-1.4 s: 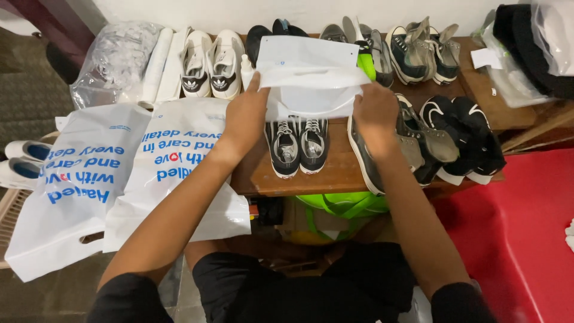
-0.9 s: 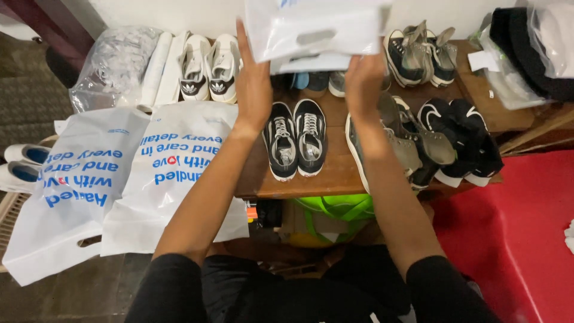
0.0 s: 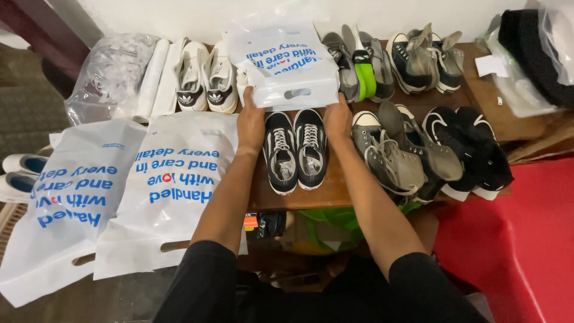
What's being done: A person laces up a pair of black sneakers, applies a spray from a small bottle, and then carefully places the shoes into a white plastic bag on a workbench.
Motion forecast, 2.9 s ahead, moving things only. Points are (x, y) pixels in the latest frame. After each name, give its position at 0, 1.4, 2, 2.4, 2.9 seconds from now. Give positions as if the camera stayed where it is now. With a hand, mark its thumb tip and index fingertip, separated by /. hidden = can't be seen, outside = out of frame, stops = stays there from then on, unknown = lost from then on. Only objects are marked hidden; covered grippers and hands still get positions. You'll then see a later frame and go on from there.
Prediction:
white plastic bag with blue lettering: (285, 61) (289, 82) (287, 76) stops
small white spray bottle: (241, 83) (241, 83) (241, 83) (241, 83) (227, 119)
left hand: (257, 113)/(262, 96) (254, 139)/(251, 127) (252, 136)/(248, 120) (258, 135)/(254, 125) (266, 132)/(257, 127)
right hand: (335, 98)/(329, 99) (330, 141)/(337, 129) (332, 135)/(331, 119) (331, 126)/(330, 125) (230, 111)/(224, 113)

